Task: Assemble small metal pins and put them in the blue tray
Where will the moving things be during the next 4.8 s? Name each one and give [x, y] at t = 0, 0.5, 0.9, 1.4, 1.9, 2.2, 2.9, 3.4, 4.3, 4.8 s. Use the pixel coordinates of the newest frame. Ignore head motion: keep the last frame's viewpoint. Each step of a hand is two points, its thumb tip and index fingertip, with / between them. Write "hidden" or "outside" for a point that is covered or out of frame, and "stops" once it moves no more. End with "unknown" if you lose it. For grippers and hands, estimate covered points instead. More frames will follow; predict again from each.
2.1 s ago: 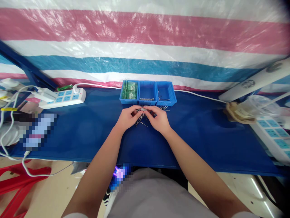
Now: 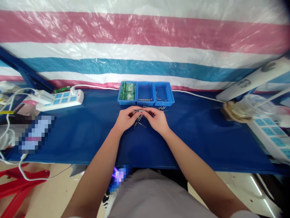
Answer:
small metal pin assembly: [141, 111] [141, 111] [140, 111] [141, 111] [140, 111] [140, 111] [140, 111] [142, 95] [140, 97] hidden
left hand: [140, 113]/[141, 108] [140, 113]/[141, 111] [141, 114]/[141, 109] [141, 113]/[141, 109] [140, 113]/[140, 113] [141, 113]/[141, 110] [139, 111]/[139, 114] [134, 107]/[135, 114] stops
right hand: [142, 112]/[141, 110] [142, 113]/[141, 110] [142, 111]/[141, 110] [143, 111]/[142, 109] [141, 112]/[140, 110] [142, 112]/[141, 110] [140, 113]/[139, 110] [142, 95]/[141, 92] [139, 97]/[138, 100] [147, 106]/[143, 105]

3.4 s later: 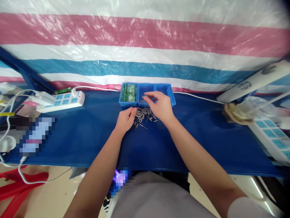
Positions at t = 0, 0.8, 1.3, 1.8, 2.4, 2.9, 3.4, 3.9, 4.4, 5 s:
left hand: [136, 109]/[136, 116] [135, 109]/[135, 117] [135, 109]/[136, 116] [135, 109]/[136, 116] [138, 111]/[137, 116] [142, 116]/[142, 112] [140, 113]/[141, 110] stops
right hand: [144, 98]/[143, 95] [140, 99]/[140, 102] [148, 108]/[144, 107] [145, 119]/[141, 114] [147, 118]/[143, 110] [141, 114]/[143, 107] [142, 113]/[143, 109] stops

